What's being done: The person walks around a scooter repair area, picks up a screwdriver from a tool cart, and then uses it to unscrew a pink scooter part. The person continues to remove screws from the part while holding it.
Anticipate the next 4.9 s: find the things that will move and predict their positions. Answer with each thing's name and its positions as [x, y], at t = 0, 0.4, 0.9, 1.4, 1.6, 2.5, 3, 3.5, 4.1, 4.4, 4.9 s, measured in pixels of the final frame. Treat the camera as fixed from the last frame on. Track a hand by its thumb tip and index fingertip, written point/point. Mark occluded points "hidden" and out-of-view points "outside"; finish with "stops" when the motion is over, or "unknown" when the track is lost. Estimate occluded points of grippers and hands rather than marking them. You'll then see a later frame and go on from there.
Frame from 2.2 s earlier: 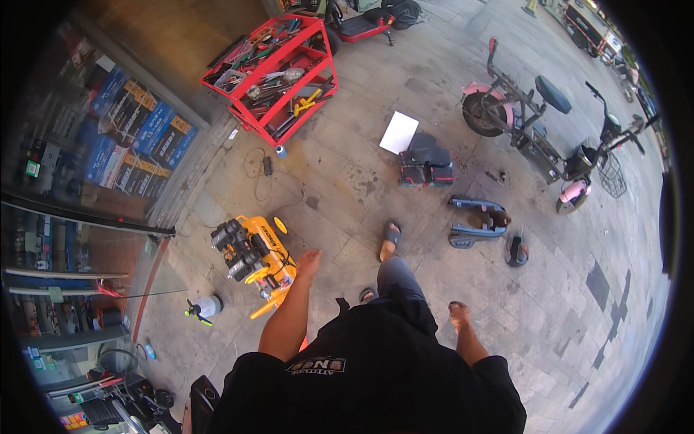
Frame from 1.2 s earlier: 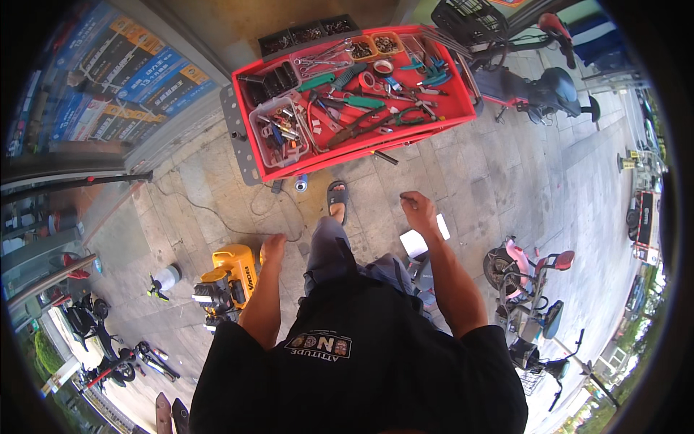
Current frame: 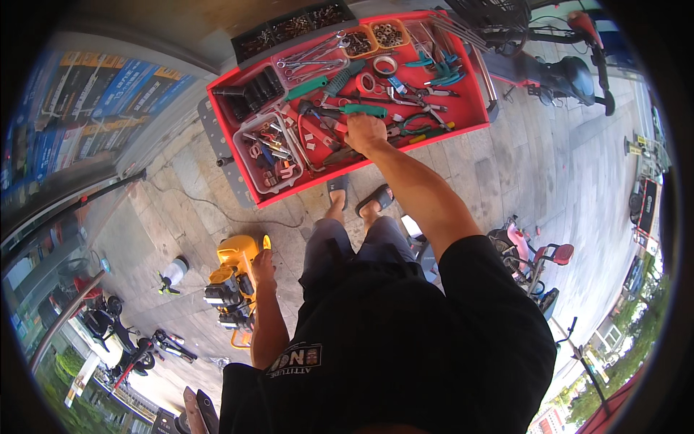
left hand: [268, 251]/[270, 249] [277, 261]/[276, 260] [273, 255]/[273, 253] [272, 256]/[270, 258] [272, 255]/[271, 254] [284, 258]/[283, 258] [284, 260]/[281, 261] [282, 255]/[279, 253] [307, 290]/[307, 293] [269, 269]/[266, 270] [396, 172]/[388, 169]
right hand: [349, 133]/[354, 121] [336, 136]/[341, 129] [361, 116]/[362, 111] [454, 109]/[456, 104] [452, 108]/[453, 102] [332, 127]/[332, 120] [354, 118]/[354, 109] [374, 138]/[375, 129] [409, 211]/[408, 201] [432, 263]/[433, 258] [383, 312]/[380, 310]

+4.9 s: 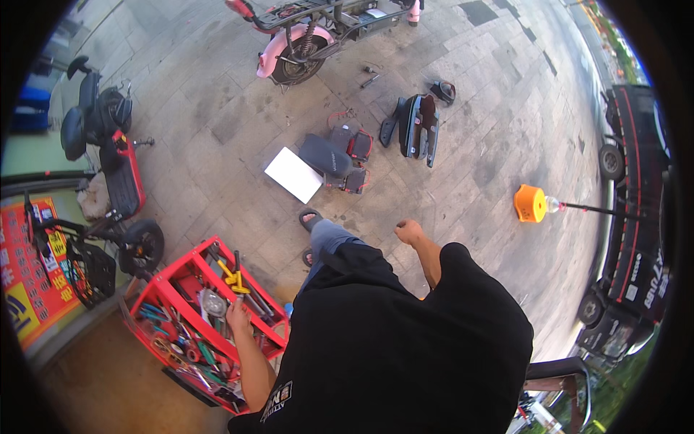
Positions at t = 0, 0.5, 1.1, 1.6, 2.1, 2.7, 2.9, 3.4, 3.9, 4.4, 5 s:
black-handled screwdriver: [369, 81] [369, 81] [369, 81] [372, 81] [290, 28] [196, 0] outside [136, 11] outside outside [206, 24]
metal screwdriver shaft: hidden hidden [378, 70] [382, 70] [301, 4] outside outside outside hidden hidden [211, 10]
left hand: [237, 297]/[240, 299] [180, 210]/[180, 211] [176, 120]/[173, 125] [219, 81]/[216, 82] [265, 41]/[273, 45] outside outside [156, 15]/[160, 13] outside [198, 6]/[188, 16] [226, 16]/[230, 24]
right hand: [395, 228]/[397, 225] [356, 189]/[360, 190] [337, 137]/[340, 142] [362, 93]/[365, 99] [265, 60]/[273, 59] [190, 43]/[202, 44] [191, 23]/[206, 17] [142, 39]/[154, 33] [156, 13]/[167, 11] [178, 6]/[190, 3] [206, 36]/[216, 36]

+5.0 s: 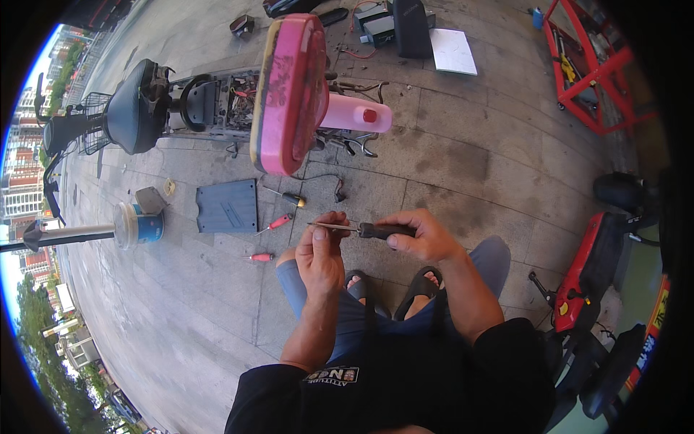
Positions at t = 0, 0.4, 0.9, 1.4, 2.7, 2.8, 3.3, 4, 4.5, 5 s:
black-handled screwdriver: [380, 230] [395, 242] [406, 245] outside outside outside outside outside outside outside
metal screwdriver shaft: [334, 227] [359, 250] [337, 288] [300, 35] [288, 30] [280, 60] [276, 44] [268, 85] [265, 62] [286, 50]
left hand: [316, 236]/[330, 219] [326, 214]/[338, 209] [331, 197]/[344, 182] [314, 106]/[253, 78] [320, 105]/[270, 86] stops
right hand: [390, 245]/[374, 226] [387, 232]/[384, 213] [415, 182]/[403, 154] outside outside outside [283, 7]/outside [276, 13]/outside [277, 17]/[300, 2] [296, 2]/outside

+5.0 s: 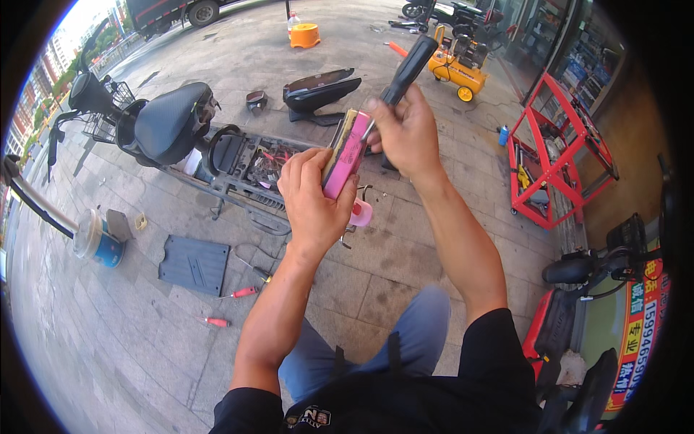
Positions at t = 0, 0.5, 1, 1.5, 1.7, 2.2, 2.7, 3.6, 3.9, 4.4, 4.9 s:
black-handled screwdriver: [403, 77] [385, 82] [394, 80] [391, 88] [389, 84] [391, 62] [384, 62] [395, 72] [403, 65] [384, 73] [403, 72]
metal screwdriver shaft: [369, 129] [357, 147] [359, 137] [357, 147] [355, 143] [360, 115] [357, 119] [364, 127] [368, 117] [356, 137] [368, 123]
right hand: [367, 102]/[377, 96] [361, 102]/[372, 98] [353, 113]/[366, 106] [357, 118]/[367, 109] [359, 104]/[369, 100] [355, 91]/[369, 89] [356, 88]/[369, 84] [365, 93]/[375, 89] [365, 96]/[374, 90] [360, 93]/[371, 92] [370, 94]/[381, 92]

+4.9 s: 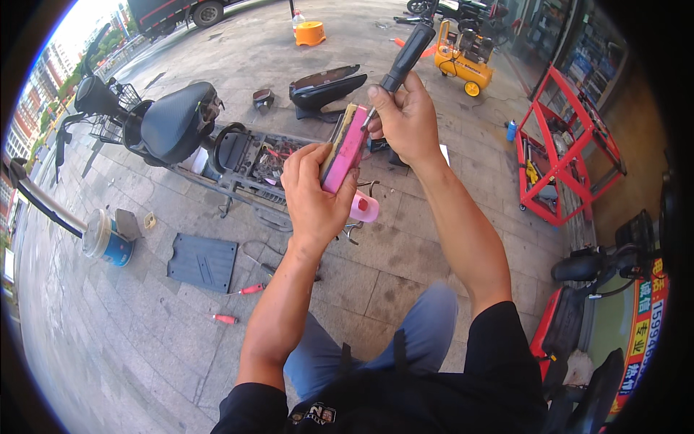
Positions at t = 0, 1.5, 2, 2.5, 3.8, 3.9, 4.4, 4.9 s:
black-handled screwdriver: [402, 65] [367, 81] [391, 66] [390, 82] [401, 70] [387, 77] [385, 64] [394, 56]
metal screwdriver shaft: [369, 117] [343, 150] [359, 123] [358, 144] [366, 126] [356, 142] [356, 126] [365, 109]
right hand: [370, 89]/[381, 86] [336, 118]/[347, 106] [352, 103]/[365, 96] [359, 107]/[372, 98] [361, 106]/[372, 94] [354, 103]/[364, 93] [351, 99]/[365, 92] [362, 79]/[374, 73]

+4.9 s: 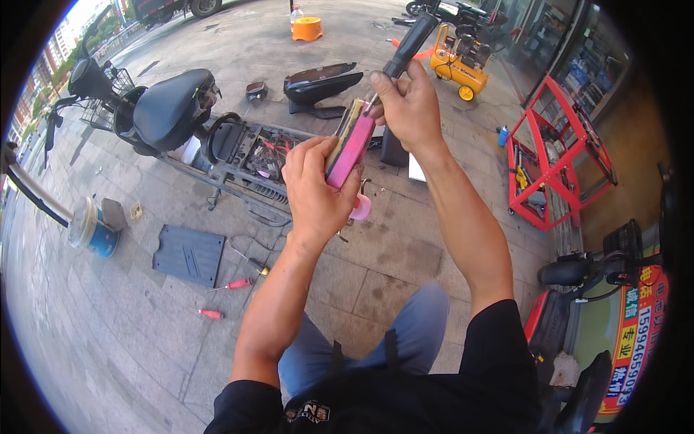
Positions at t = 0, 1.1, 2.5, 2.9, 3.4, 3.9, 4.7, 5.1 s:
black-handled screwdriver: [404, 54] [388, 93] [402, 226] [403, 228] [406, 215] [401, 211] [395, 225] [401, 224]
metal screwdriver shaft: [371, 104] [351, 156] [345, 204] [346, 204] [345, 198] stops
left hand: [355, 171]/[334, 141] [350, 189]/[321, 150] [358, 200]/[324, 167] stops
right hand: [371, 74]/[383, 70] [342, 135]/[355, 115] [359, 200]/[368, 196] [353, 203]/[361, 201] [352, 195]/[362, 188] [347, 193]/[356, 186] [346, 197]/[355, 192] [348, 194]/[357, 192]

